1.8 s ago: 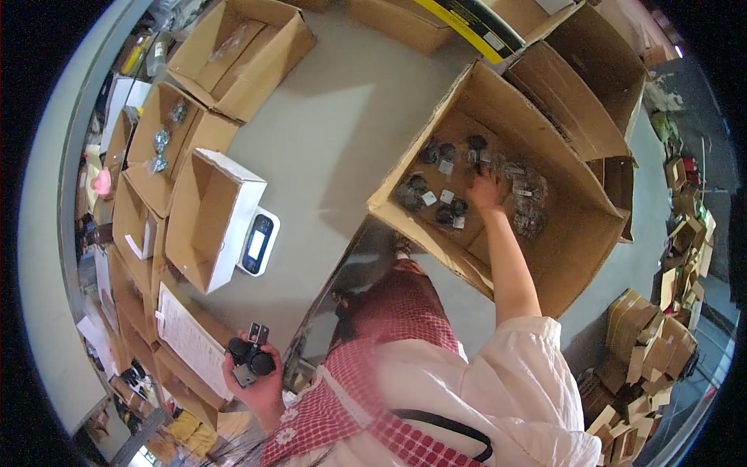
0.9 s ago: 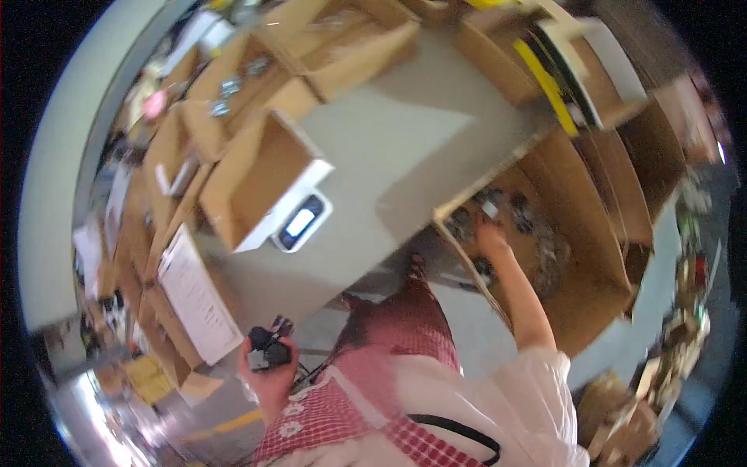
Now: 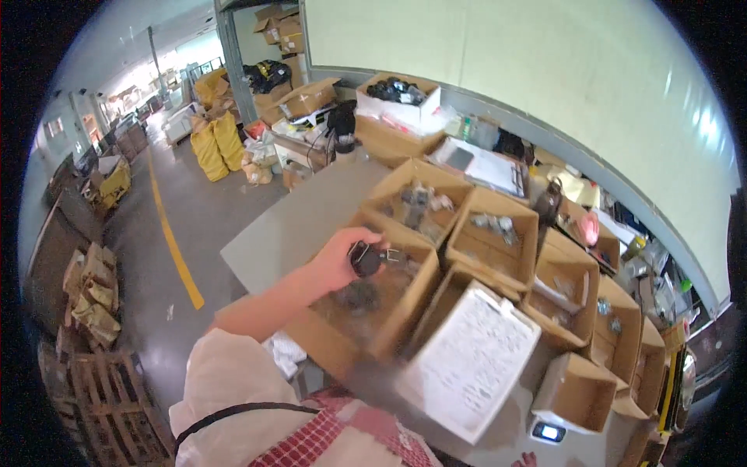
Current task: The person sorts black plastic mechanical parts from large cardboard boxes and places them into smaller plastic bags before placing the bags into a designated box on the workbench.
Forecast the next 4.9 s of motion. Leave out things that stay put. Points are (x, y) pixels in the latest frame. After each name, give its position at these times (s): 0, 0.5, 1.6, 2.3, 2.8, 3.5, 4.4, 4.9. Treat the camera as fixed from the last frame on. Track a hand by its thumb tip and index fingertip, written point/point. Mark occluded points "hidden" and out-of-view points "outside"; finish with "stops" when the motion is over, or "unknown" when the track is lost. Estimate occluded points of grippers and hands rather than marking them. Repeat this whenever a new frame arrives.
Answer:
bunch of black caster wheels with metal brackets: (368, 258) (377, 74) hidden hidden hidden hidden hidden hidden
clear plastic bag of black caster wheels: hidden hidden (418, 101) (420, 102) (403, 75) (372, 104) (320, 221) (320, 221)
left hand: (374, 238)/(380, 236) (384, 71)/(380, 73) (407, 95)/(409, 93) (424, 107)/(424, 99) (404, 75)/(399, 80) (369, 95)/(383, 104) (263, 288)/(270, 288) (269, 283)/(275, 280)
right hand: (522, 463)/(525, 456) (428, 312)/(433, 306) (425, 273)/(432, 271) (424, 270)/(434, 268) (422, 269)/(432, 268) (421, 293)/(436, 291) (468, 424)/(484, 418) (383, 405)/(378, 394)

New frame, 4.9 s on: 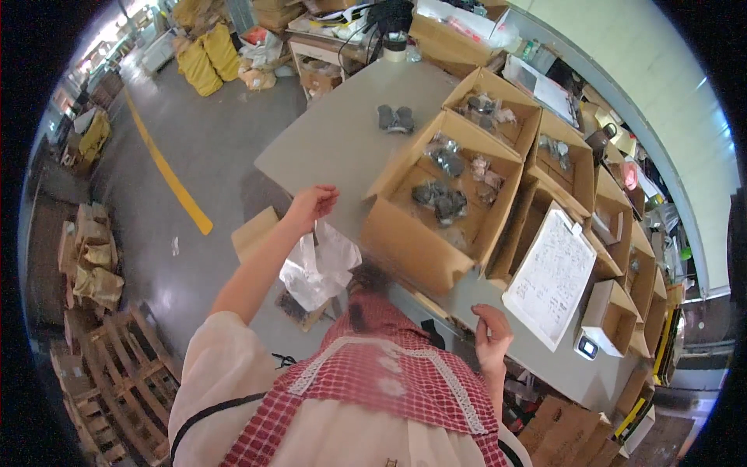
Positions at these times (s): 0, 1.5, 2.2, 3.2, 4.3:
clear plastic bag of black caster wheels: (394, 119) (432, 224) (434, 235) (424, 220) (435, 191)
left hand: (330, 193)/(336, 188) (403, 224)/(409, 220) (402, 261)/(406, 254) (381, 234)/(382, 224) (404, 201)/(397, 195)
right hand: (483, 321)/(480, 310) (426, 247)/(439, 218) (438, 276)/(420, 240) (430, 263)/(423, 231) (452, 234)/(453, 195)

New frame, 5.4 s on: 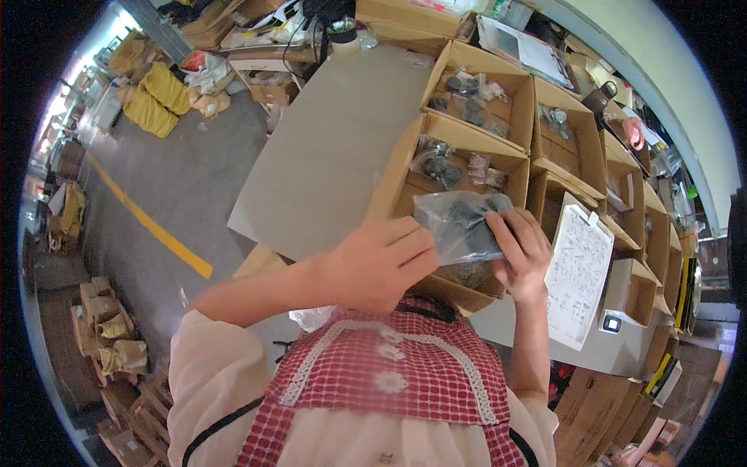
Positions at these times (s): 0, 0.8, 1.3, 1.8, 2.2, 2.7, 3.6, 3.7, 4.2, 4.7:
clear plastic bag of black caster wheels: (465, 225) (388, 211) (379, 190) (395, 180) (423, 156) (439, 168) outside outside outside hidden
pair of black caster wheels: hidden hidden hidden hidden (358, 193) (343, 175) (343, 175) (343, 175) (343, 175) (334, 185)
left hand: (413, 269)/(423, 262) (341, 182)/(371, 187) (331, 181)/(363, 180) (341, 177)/(382, 182) (340, 183)/(362, 173) (375, 197)/(377, 177) outside outside (382, 126)/(385, 113) (338, 211)/(347, 183)
right hand: (498, 251)/(494, 217) (385, 192)/(383, 165) (380, 196)/(379, 143) (392, 176)/(382, 124) (443, 150)/(436, 99) (447, 199)/(477, 163) (514, 236)/(514, 226) (518, 233)/(519, 222) (512, 234)/(511, 228) (515, 230)/(517, 217)

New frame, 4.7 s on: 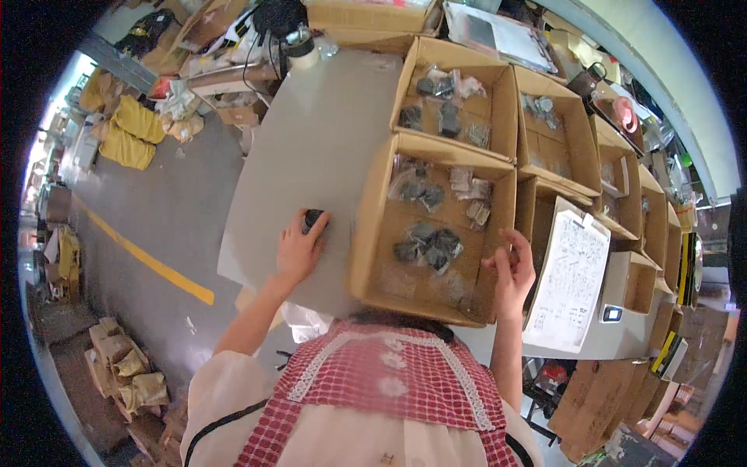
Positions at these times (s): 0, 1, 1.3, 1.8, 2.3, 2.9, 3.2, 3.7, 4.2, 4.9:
pair of black caster wheels: (312, 222) (320, 267) (302, 264) (307, 259) stops
small bag of casters with metal plates: (442, 249) (437, 243) (451, 238) (477, 258) (494, 254) (494, 251) (495, 254) (518, 256) (506, 260) (487, 256)
left hand: (322, 243)/(326, 214) (309, 261)/(323, 233) (296, 258)/(309, 244) (301, 251)/(316, 241) stops
right hand: (504, 249)/(506, 234) (453, 253)/(444, 225) (463, 249)/(464, 227) (498, 247)/(465, 242) (504, 248)/(468, 243) (515, 231)/(457, 226) (510, 237)/(456, 222) (530, 234)/(508, 232) (517, 246)/(493, 234) (501, 238)/(471, 226)

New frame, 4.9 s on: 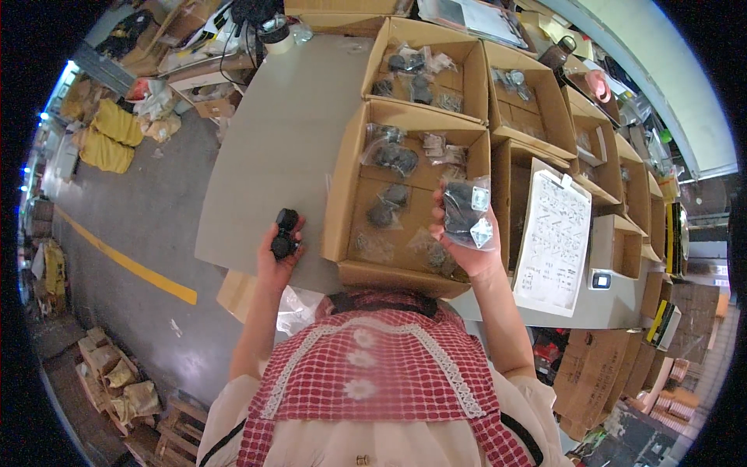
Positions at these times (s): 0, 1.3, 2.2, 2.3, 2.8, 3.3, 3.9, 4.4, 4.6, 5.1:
pair of black caster wheels: (284, 233) (286, 233) (287, 234) (287, 234) (286, 201) (304, 177) stops
small bag of casters with metal plates: (466, 212) (457, 206) (420, 206) (418, 204) (418, 204) hidden hidden hidden hidden hidden
left hand: (274, 225)/(290, 217) (275, 225)/(291, 216) (275, 226)/(292, 217) (272, 225)/(292, 217) (286, 205)/(287, 182) (288, 267)/(285, 254) (322, 410)/(309, 404) (239, 434)/(222, 431) (228, 434)/(214, 433) (187, 346)/(187, 343)
right hand: (478, 195)/(447, 184) (473, 191)/(446, 183) (425, 229)/(427, 202) (424, 234)/(424, 211) (412, 263)/(410, 240) (409, 240)/(418, 212) (396, 259)/(392, 244) (287, 207)/(291, 188) (283, 195)/(297, 174) (302, 199)/(314, 181)

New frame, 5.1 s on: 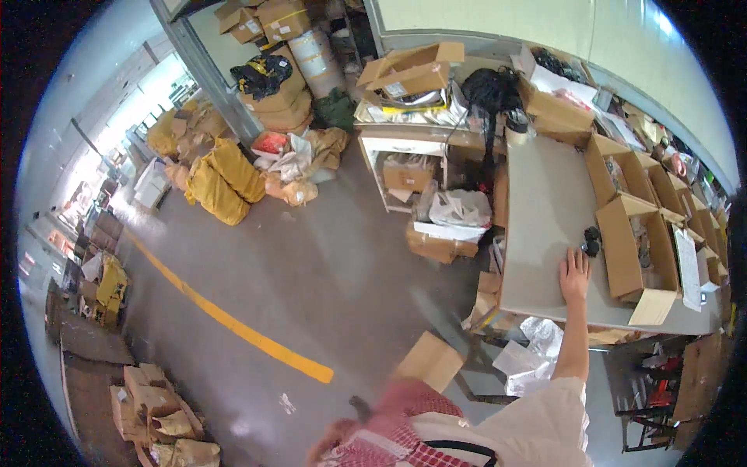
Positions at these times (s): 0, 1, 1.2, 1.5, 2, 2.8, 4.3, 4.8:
left hand: (346, 426)/(341, 422) (341, 224)/(340, 227) (382, 165)/(385, 166) (419, 127)/(420, 130) (410, 129)/(408, 132) (412, 136)/(412, 135) (383, 94)/(388, 98) (387, 109)/(394, 117)
right hand: (563, 264)/(571, 250) (546, 271)/(562, 272) (539, 267)/(556, 271) (499, 197)/(514, 185) (439, 118)/(436, 122) (434, 112)/(432, 116) (469, 95)/(472, 90) (474, 79)/(486, 86)

